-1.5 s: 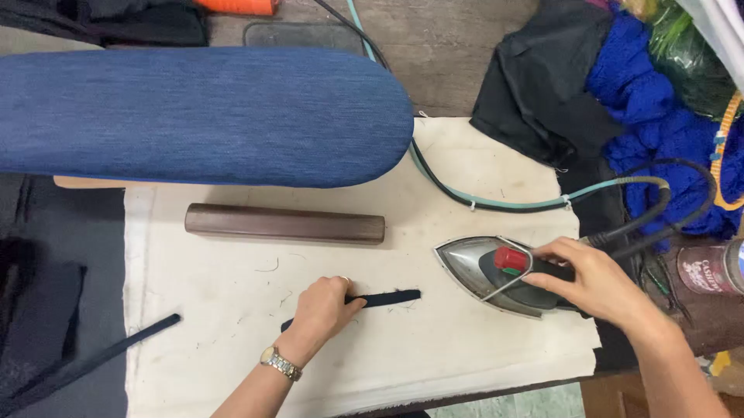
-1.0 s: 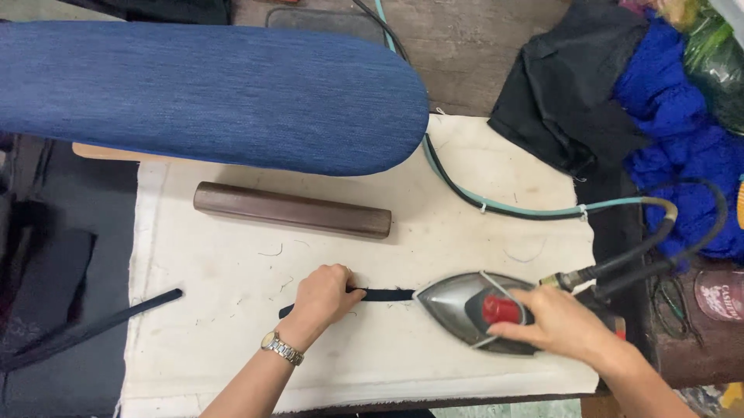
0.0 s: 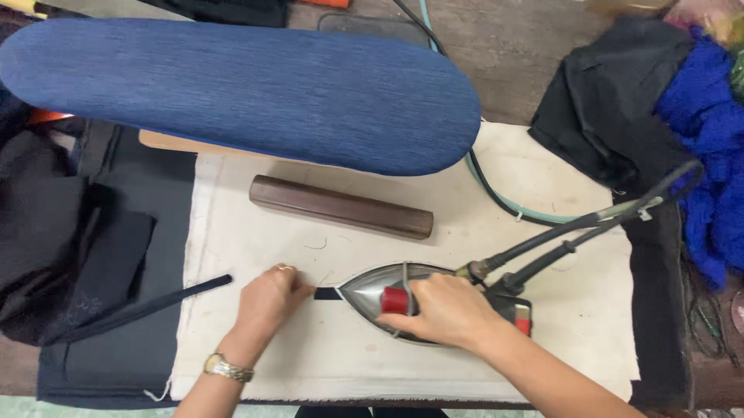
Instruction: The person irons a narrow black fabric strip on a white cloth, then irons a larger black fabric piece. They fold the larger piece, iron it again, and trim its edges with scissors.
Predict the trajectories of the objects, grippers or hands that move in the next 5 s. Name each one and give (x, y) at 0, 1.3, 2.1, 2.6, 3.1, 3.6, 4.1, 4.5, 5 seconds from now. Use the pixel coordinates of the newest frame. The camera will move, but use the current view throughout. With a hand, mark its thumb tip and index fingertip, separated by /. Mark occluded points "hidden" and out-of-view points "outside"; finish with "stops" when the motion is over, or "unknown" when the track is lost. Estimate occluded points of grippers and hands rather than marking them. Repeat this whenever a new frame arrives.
steam iron with red knob: (430, 304) (602, 318) (609, 315) stops
narrow black fabric strip: (328, 294) hidden (375, 294) (390, 295) (372, 295) (445, 326) (441, 328) (434, 323) (455, 324)
brown wooden pressing block: (342, 208) (366, 285) (294, 206) stops
left hand: (312, 291)/(292, 293) (368, 304)/(380, 266) (326, 300)/(325, 291) (384, 303)/(382, 290) (431, 305)/(428, 300) (455, 332)/(444, 329) (452, 336)/(443, 330) (454, 332)/(458, 331) (461, 337)/(450, 335)
right hand: (378, 320)/(427, 312) (563, 294)/(581, 302) (439, 299)/(436, 292) (449, 315)/(448, 305) (467, 310)/(467, 303) (486, 330)/(492, 327) (477, 331)/(488, 326) (470, 333)/(487, 316) (495, 324)/(498, 307)

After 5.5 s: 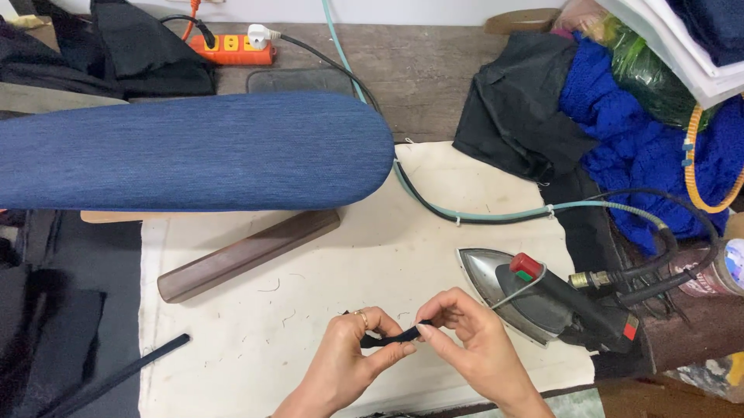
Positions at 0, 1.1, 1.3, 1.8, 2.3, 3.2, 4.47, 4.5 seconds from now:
narrow black fabric strip: (395, 338) (404, 337) (406, 337) (402, 322) (404, 321) (403, 321) (404, 332) (404, 333)
left hand: (414, 345)/(399, 347) (404, 343)/(403, 344) (403, 342)/(400, 347) (396, 327)/(398, 337) (397, 327)/(398, 336) (398, 327)/(400, 335) (398, 332)/(404, 327) (398, 332)/(405, 328)
right hand: (421, 329)/(422, 321) (417, 335)/(418, 328) (416, 333)/(416, 329) stops

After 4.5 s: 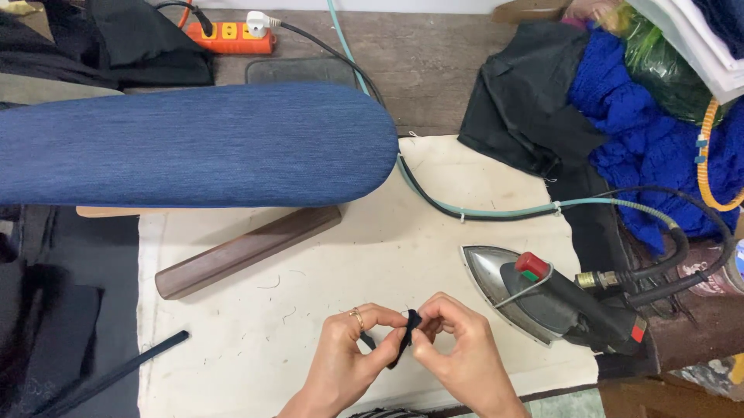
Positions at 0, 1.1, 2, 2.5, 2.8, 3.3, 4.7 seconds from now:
narrow black fabric strip: (407, 333) (405, 329) (411, 324) (379, 330) (341, 310) (358, 308) (331, 296)
left hand: (401, 332)/(408, 328) (414, 337)/(405, 340) (398, 332)/(397, 341) (389, 334)/(388, 328) (338, 307)/(336, 308) (364, 309)/(362, 307) (369, 318)/(390, 316)
right hand: (417, 334)/(418, 334) (414, 334)/(421, 332) (407, 334)/(410, 328) (408, 323)/(412, 328) (402, 311)/(409, 319) (397, 312)/(402, 320) (402, 314)/(411, 321)

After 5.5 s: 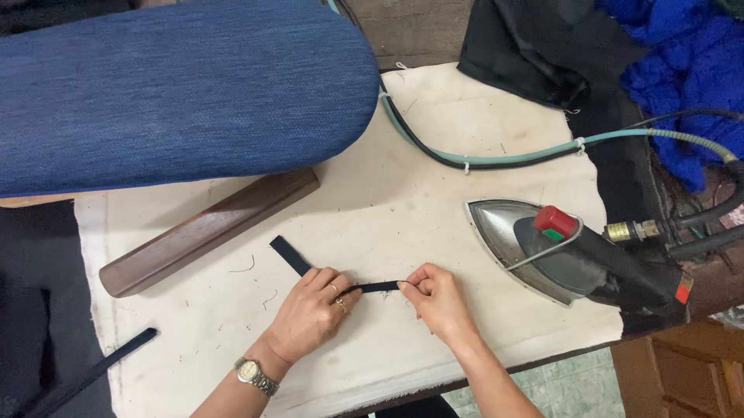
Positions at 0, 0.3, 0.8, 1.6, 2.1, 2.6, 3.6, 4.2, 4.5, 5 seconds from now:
steam iron with red knob: (564, 255) (564, 255) (564, 255) (564, 255) (564, 255) (562, 255) (524, 301) (487, 292) stops
narrow black fabric strip: (349, 288) (354, 287) (353, 287) (338, 277) (335, 279) (336, 277) (337, 276) (323, 269) (336, 273) (341, 274)
brown wooden pressing block: (210, 231) (210, 231) (210, 231) (210, 231) (210, 231) (210, 231) (210, 231) (210, 231) (212, 227) (163, 211)
left hand: (353, 296)/(359, 291) (369, 285)/(349, 300) (363, 289)/(349, 287) (382, 306)/(380, 290) (384, 323)/(401, 282) (384, 320)/(401, 281) (387, 317)/(406, 279) (341, 300)/(369, 280) (224, 238)/(203, 200) (334, 274)/(330, 269)
right hand: (401, 283)/(410, 292) (401, 284)/(410, 291) (400, 283)/(409, 291) (410, 280)/(424, 289) (414, 281)/(429, 288) (541, 248)/(550, 242) (491, 331)/(528, 300) (450, 323)/(495, 292) stops

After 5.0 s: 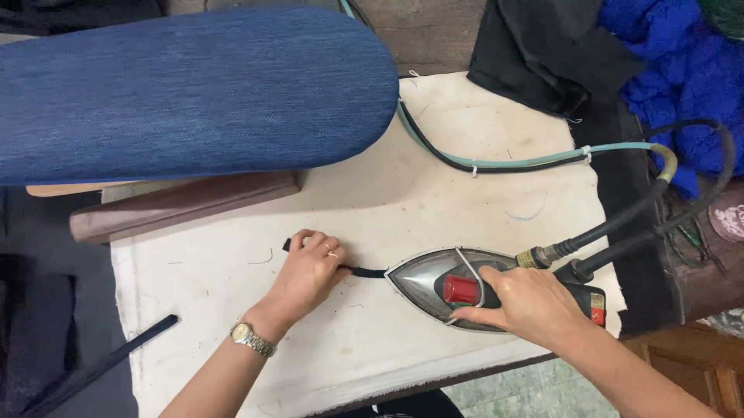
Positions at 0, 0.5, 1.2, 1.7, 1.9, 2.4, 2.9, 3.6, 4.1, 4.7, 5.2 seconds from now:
steam iron with red knob: (492, 291) (492, 292) (491, 291) (491, 291) (492, 290) (492, 290) (490, 292) (452, 289) (446, 286) (440, 286) (428, 285)
narrow black fabric strip: (353, 271) (364, 274) (368, 274) (373, 273) (360, 273) (355, 273) (355, 277) (346, 276) (326, 275) (322, 274) (318, 274)
left hand: (347, 270)/(343, 265) (354, 267)/(353, 273) (346, 273)/(356, 271) (345, 274)/(366, 273) (346, 276)/(352, 275) (357, 277)/(344, 281) (348, 277)/(337, 262) (340, 280)/(332, 277) (308, 282)/(305, 278) (304, 279)/(297, 278) (315, 279)/(300, 279)
right hand: (457, 317)/(499, 292) (459, 318)/(502, 292) (459, 318)/(500, 290) (459, 317)/(499, 290) (459, 317)/(502, 292) (459, 319)/(504, 295) (457, 319)/(502, 296) (419, 316)/(448, 283) (411, 312)/(439, 273) (406, 311)/(433, 273) (392, 312)/(420, 273)

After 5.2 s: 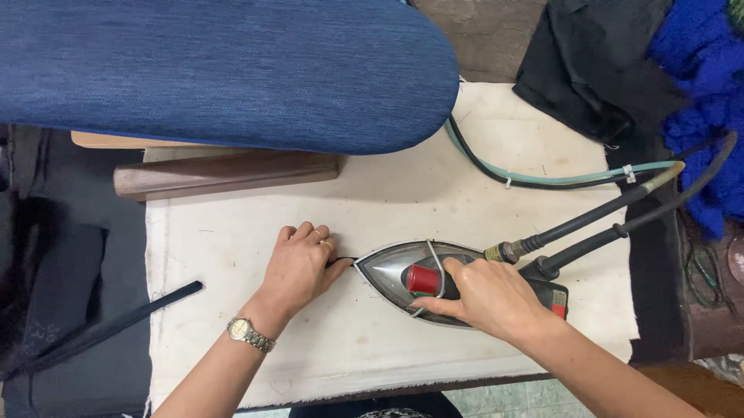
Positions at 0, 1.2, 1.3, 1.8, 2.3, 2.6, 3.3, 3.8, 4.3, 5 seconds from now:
steam iron with red knob: (457, 284) (456, 282) (468, 284) (472, 284) (470, 283) (469, 283) (470, 283) (470, 283) (463, 283) (430, 277)
narrow black fabric strip: (344, 260) (341, 261) (344, 262) (346, 262) (343, 261) (352, 263) (346, 262) (344, 262) (342, 259) (319, 256)
left hand: (341, 265)/(326, 263) (327, 263)/(328, 258) (325, 263)/(326, 260) (322, 259)/(319, 261) (356, 258)/(322, 252) (346, 262)/(317, 257) (327, 256)/(313, 257) (325, 257)/(316, 252) (315, 244)/(312, 251) (297, 246)/(296, 237)
right hand: (423, 305)/(450, 271) (419, 306)/(465, 284) (431, 306)/(472, 282) (435, 307)/(477, 283) (435, 306)/(478, 284) (434, 306)/(476, 283) (433, 306)/(475, 283) (432, 307)/(476, 285) (427, 306)/(470, 283) (391, 298)/(422, 265)

